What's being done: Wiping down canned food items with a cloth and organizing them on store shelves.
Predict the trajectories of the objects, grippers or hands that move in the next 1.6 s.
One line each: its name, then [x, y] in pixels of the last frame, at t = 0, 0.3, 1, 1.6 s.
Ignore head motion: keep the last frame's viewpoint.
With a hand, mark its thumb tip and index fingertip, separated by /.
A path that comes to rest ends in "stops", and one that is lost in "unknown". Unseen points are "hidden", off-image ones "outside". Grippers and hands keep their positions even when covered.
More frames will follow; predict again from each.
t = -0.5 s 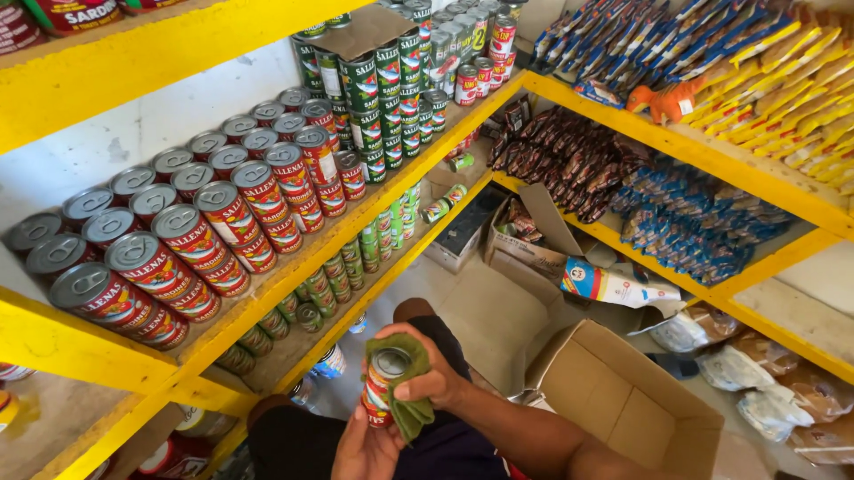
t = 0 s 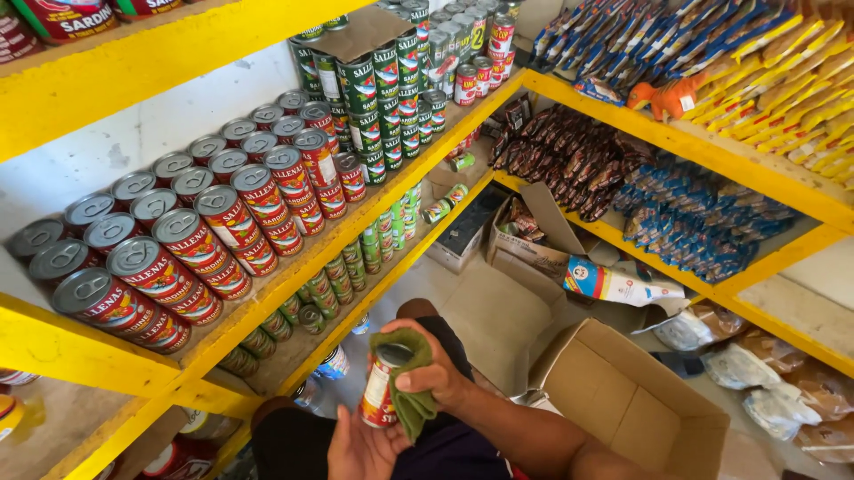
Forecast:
left hand: [347, 408]/[387, 383] [390, 416]/[370, 391] [407, 424]/[377, 395] [401, 421]/[382, 397]

